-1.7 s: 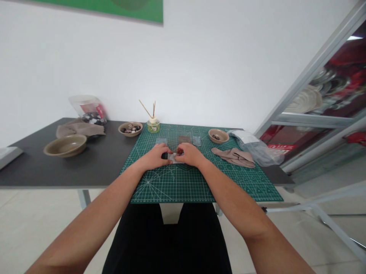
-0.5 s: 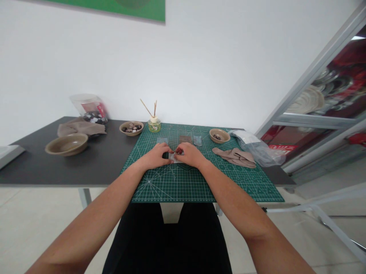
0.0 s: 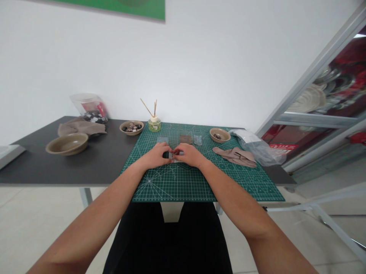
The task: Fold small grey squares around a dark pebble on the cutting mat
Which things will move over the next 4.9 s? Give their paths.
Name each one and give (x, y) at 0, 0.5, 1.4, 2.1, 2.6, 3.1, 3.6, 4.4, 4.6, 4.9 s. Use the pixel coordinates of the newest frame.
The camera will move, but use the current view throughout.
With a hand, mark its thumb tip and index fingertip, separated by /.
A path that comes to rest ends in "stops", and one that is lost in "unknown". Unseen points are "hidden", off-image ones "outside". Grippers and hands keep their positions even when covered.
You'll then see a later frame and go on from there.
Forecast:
small dark pebble: (173, 154) (174, 155) (164, 144) stops
small grey sandpaper square: (176, 158) (176, 157) (175, 151) (177, 146) (169, 145) stops
left hand: (174, 161)/(173, 156) (173, 158)/(175, 155) (162, 146)/(167, 143) (166, 144)/(166, 141) (169, 149)/(167, 147) stops
right hand: (173, 158)/(173, 156) (174, 161)/(174, 152) (175, 151)/(177, 148) (177, 147)/(176, 146) (173, 149)/(163, 142) (175, 149)/(164, 141) stops

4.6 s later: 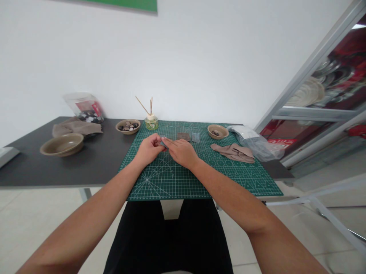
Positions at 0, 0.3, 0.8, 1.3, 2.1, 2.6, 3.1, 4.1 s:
small grey sandpaper square: (164, 143) (165, 143) (167, 142) (165, 142) (169, 142) (175, 141) (176, 145) (176, 150)
left hand: (164, 147)/(161, 144) (165, 145)/(162, 143) (166, 144)/(160, 143) (167, 145)/(160, 143) (168, 143)/(162, 140) (169, 145)/(165, 140) (169, 145)/(165, 142) (171, 150)/(166, 147)
right hand: (170, 148)/(162, 138) (171, 147)/(163, 137) (171, 147)/(164, 136) (171, 147)/(163, 137) (174, 145)/(167, 137) (175, 139)/(175, 137) (174, 141)/(172, 140) (168, 146)/(172, 146)

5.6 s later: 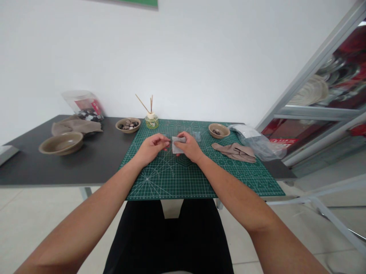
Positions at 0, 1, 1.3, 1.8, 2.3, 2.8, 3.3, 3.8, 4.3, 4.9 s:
small grey sandpaper square: (178, 145) (176, 144) (177, 143) (176, 142) (178, 142) (176, 143) (177, 142) (172, 144) (168, 145) (172, 140)
right hand: (172, 142)/(177, 139) (169, 146)/(172, 145) (169, 145)/(171, 144) (170, 145)/(172, 144) (170, 144)/(173, 144) (170, 143)/(172, 143) (170, 144)/(172, 143) (171, 145)/(166, 142) (171, 146)/(163, 141) (174, 143)/(166, 137)

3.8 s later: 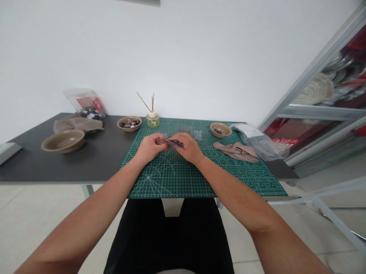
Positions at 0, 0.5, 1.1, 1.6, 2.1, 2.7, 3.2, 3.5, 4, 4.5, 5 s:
right hand: (173, 144)/(167, 141) (172, 145)/(164, 140) (176, 141)/(167, 136) (172, 145)/(163, 138) (172, 145)/(163, 136) (171, 146)/(163, 135) (173, 144)/(164, 134) (173, 144)/(164, 134) (172, 145)/(163, 135) (173, 145)/(165, 133) (173, 144)/(166, 133)

